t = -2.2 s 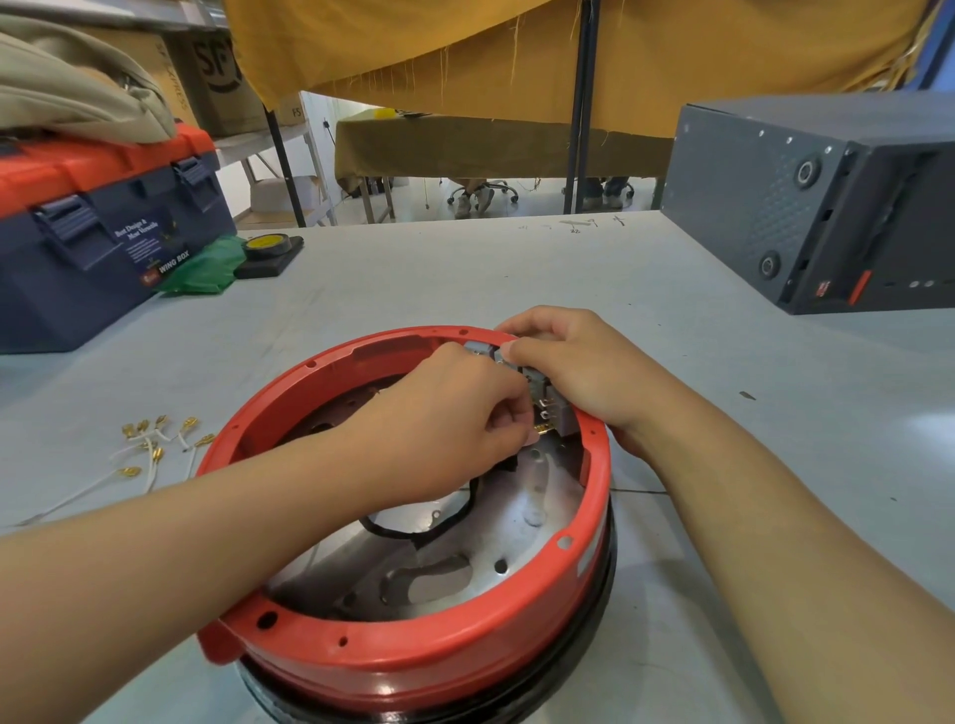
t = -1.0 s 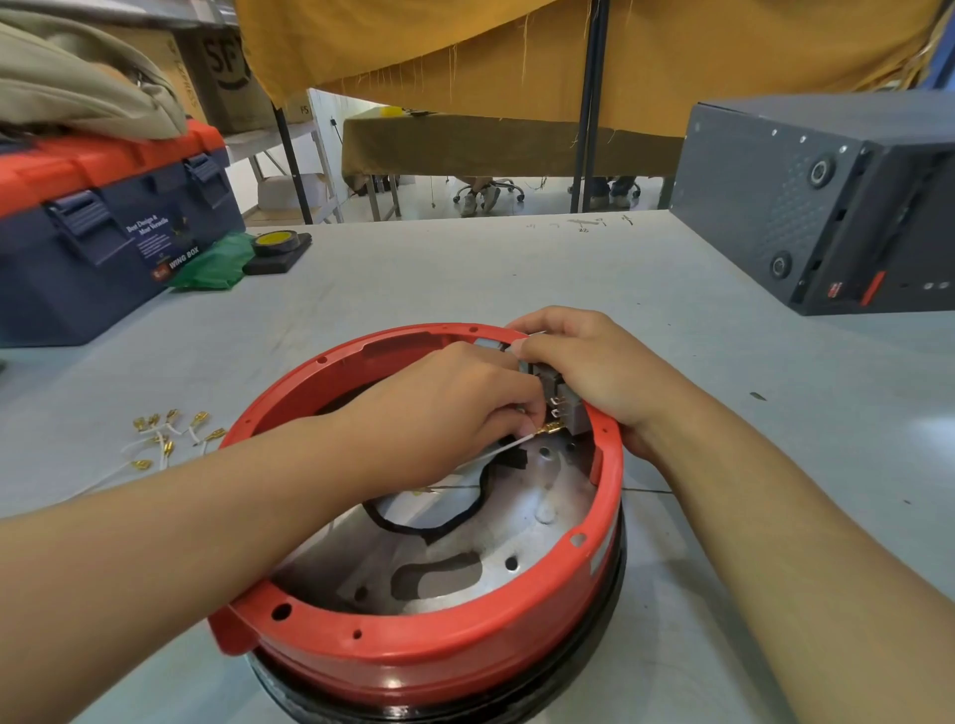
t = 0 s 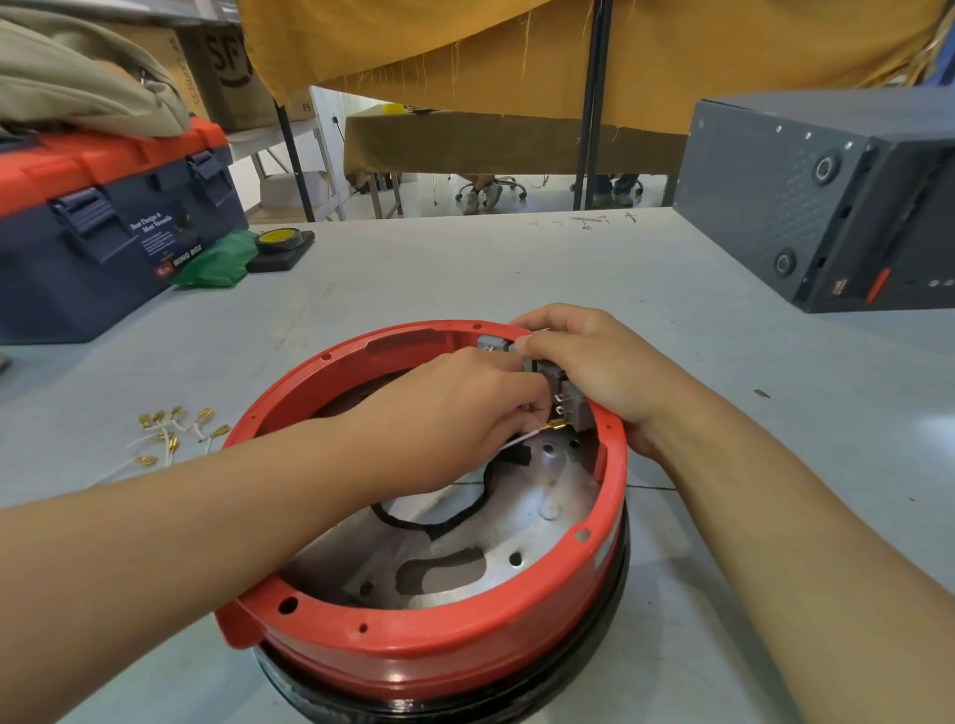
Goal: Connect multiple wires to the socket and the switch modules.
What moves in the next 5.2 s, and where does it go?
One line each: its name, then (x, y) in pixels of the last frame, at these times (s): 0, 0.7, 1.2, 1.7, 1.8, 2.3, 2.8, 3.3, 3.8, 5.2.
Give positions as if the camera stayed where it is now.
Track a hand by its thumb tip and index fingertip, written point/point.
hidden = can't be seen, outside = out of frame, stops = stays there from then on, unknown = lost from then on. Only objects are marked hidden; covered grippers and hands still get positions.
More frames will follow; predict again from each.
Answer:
round red housing with black base: (434, 508) (431, 508) (435, 507) (432, 508) (434, 506) (461, 501) (482, 485) (482, 486) (484, 485) (453, 493)
white wire with several brass terminals: (169, 439) (169, 439) (169, 439) (169, 439) (169, 439) (169, 439) (169, 439) (169, 439) (171, 465) (178, 409)
left hand: (539, 411)/(540, 417) (538, 410)/(540, 419) (540, 405)/(544, 415) (462, 368)/(469, 367) (399, 347)/(408, 342) (243, 358)/(282, 347) (181, 432)/(198, 412) (134, 419)/(151, 391) (161, 425)/(203, 404) (213, 336)/(221, 333)

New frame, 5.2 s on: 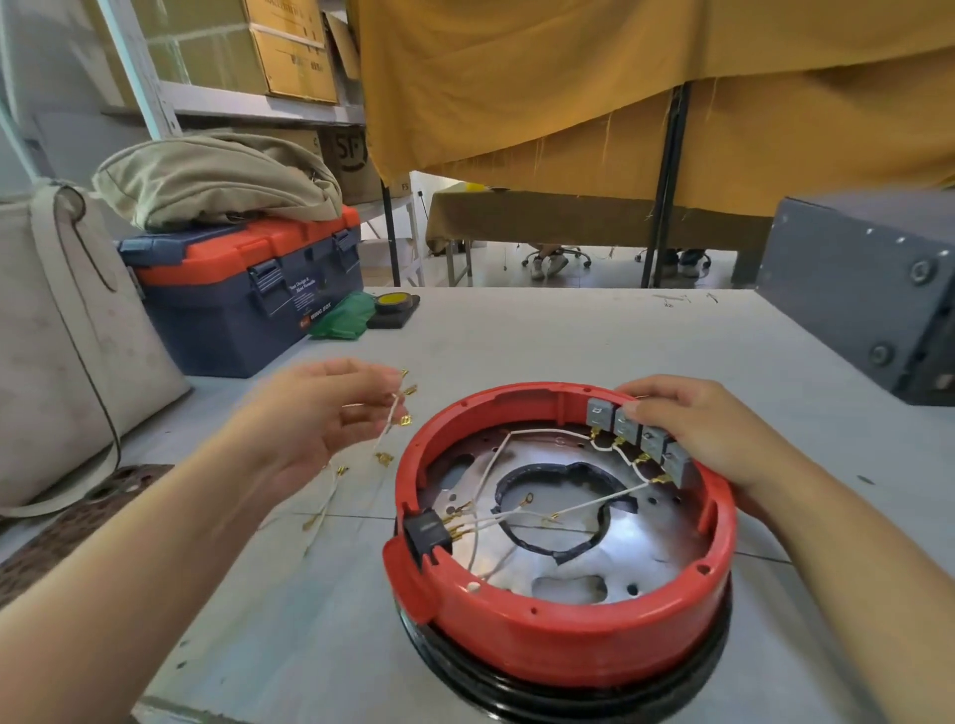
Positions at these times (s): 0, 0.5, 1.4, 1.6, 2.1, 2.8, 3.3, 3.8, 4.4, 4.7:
round red housing with black base: (564, 540) (540, 521) (540, 532) (544, 537) stops
white wire with several brass terminals: (376, 440) (548, 475) (581, 488) (589, 496) (604, 505) (610, 507) (616, 501) stops
left hand: (396, 386)/(402, 384) (563, 420)/(570, 420) (591, 438)/(603, 442) (604, 445)/(614, 452) (620, 453)/(626, 456) (623, 452)/(629, 458) (627, 449)/(633, 455) stops
right hand: (626, 413)/(608, 402) (637, 397)/(621, 384) (622, 408)/(604, 399) (620, 411)/(608, 409) (626, 408)/(607, 410) (627, 409)/(608, 414) (627, 408)/(607, 408) (626, 399)/(639, 407) stops

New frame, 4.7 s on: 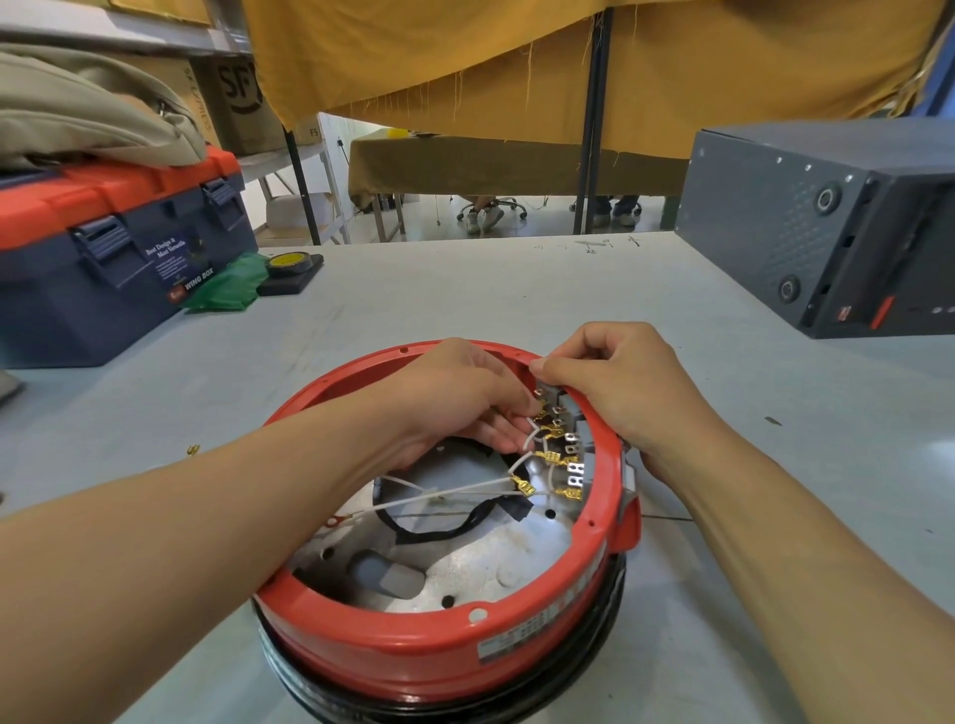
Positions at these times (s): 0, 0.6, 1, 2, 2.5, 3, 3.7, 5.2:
right hand: (526, 357)/(540, 371) (529, 367)/(546, 369) (524, 362)/(528, 369) (522, 364)/(522, 366) (525, 361)/(522, 368) (525, 362)/(521, 366) (522, 360)/(525, 363) (526, 354)/(554, 382)

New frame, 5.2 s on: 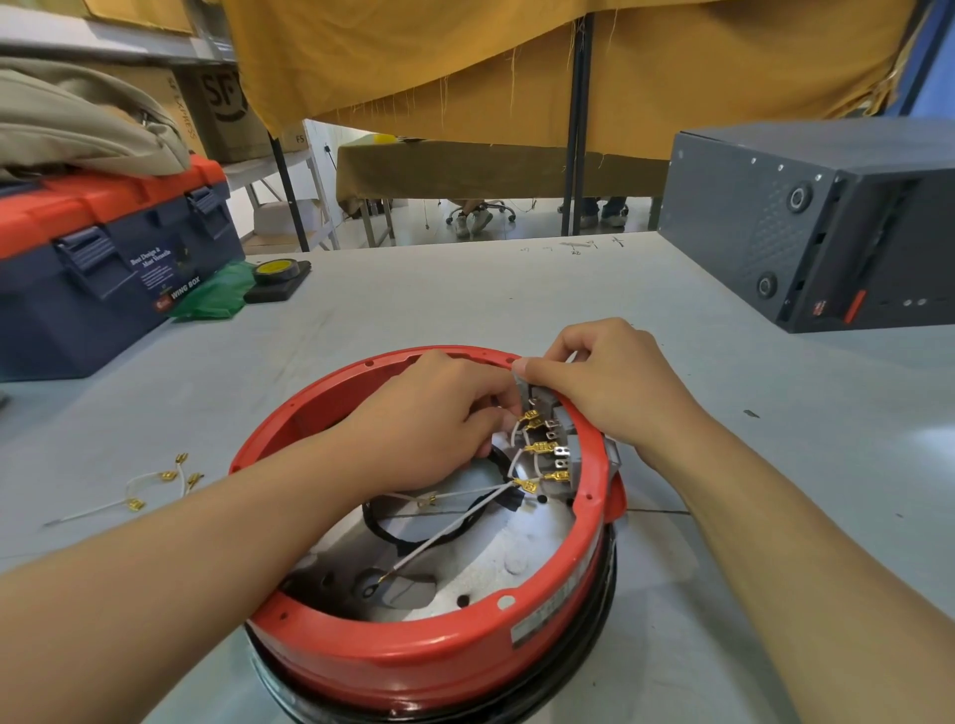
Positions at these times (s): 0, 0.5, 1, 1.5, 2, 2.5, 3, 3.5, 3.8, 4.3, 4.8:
white wire with several brass terminals: (512, 479) (520, 480) (521, 477) (519, 462) (513, 465) (517, 462) stops
left hand: (503, 407)/(518, 425) (509, 402)/(523, 419) (508, 409)/(522, 417) (517, 422)/(518, 426) (532, 422)/(525, 432) (530, 419)/(520, 434) (526, 415)/(520, 433) (528, 410)/(517, 427) (531, 411)/(518, 424) (512, 415)/(526, 425) (515, 422)/(520, 428)
right hand: (509, 354)/(538, 381) (511, 358)/(539, 381) (510, 374)/(531, 381) (506, 365)/(518, 355) (514, 371)/(512, 361) (513, 370)/(510, 362) (512, 371)/(511, 361) (518, 369)/(510, 363) (516, 365)/(510, 360) (508, 358)/(545, 387) (508, 358)/(544, 388)

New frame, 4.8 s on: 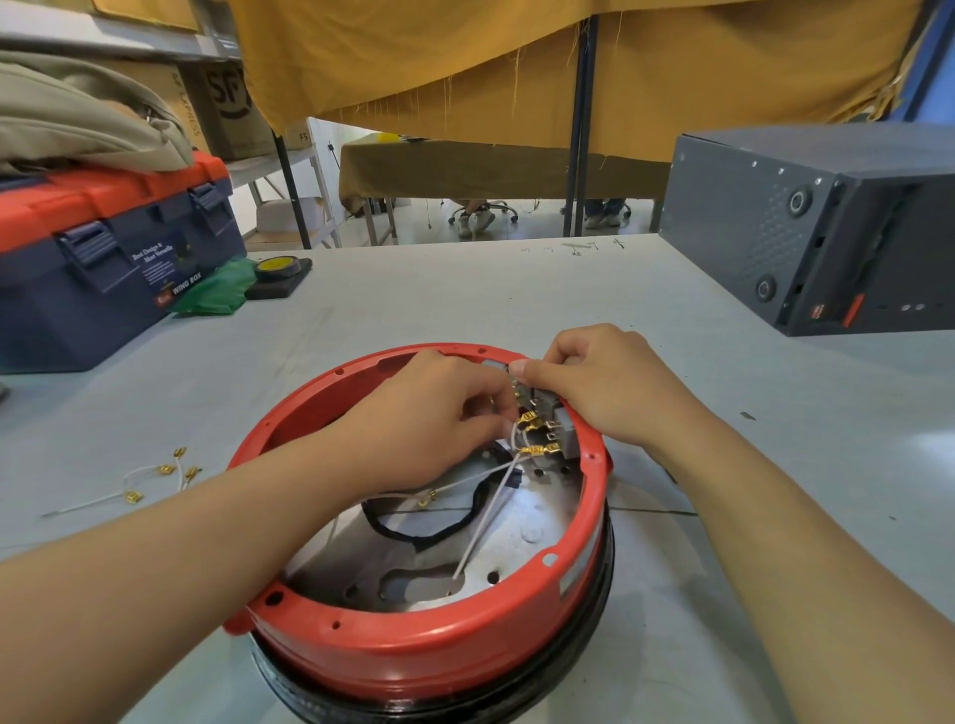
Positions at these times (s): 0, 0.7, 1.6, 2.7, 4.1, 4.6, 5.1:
white wire with several brass terminals: (516, 455) (522, 454) (527, 455) (517, 442) (496, 448) stops
right hand: (505, 357)/(541, 387) (507, 356)/(538, 384) (509, 358)/(540, 385) (514, 355)/(519, 371) (510, 365)/(496, 362) stops

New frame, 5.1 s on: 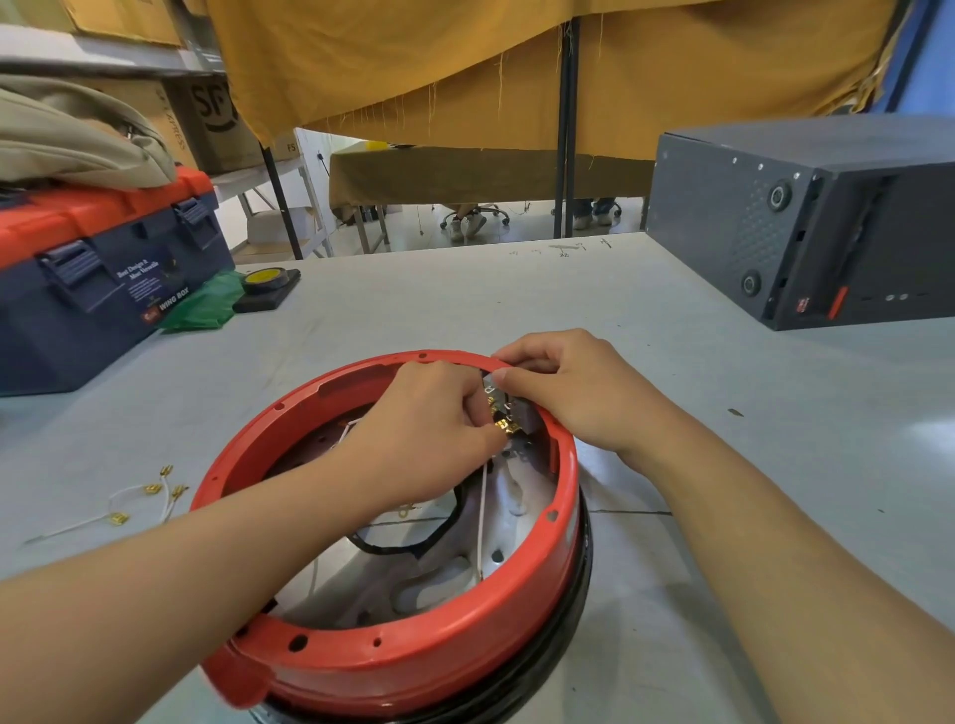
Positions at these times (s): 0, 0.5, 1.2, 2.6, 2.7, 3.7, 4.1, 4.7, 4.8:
white wire with several brass terminals: (486, 460) (496, 457) (498, 446) (507, 445) (504, 443) stops
left hand: (492, 424)/(486, 432) (494, 422)/(490, 431) (481, 427)/(498, 430) (494, 416)/(503, 420) (499, 417)/(497, 411) (478, 407)/(476, 407) (452, 402)/(450, 403) (459, 397)/(451, 397) (444, 398)/(443, 393)
right hand: (493, 369)/(481, 365) (492, 370)/(481, 367) (494, 370)/(481, 368) (494, 367)/(478, 368) (493, 367)/(479, 370) (492, 368)/(482, 368) (493, 367)/(482, 365) (493, 365)/(484, 361) (493, 367)/(482, 339)

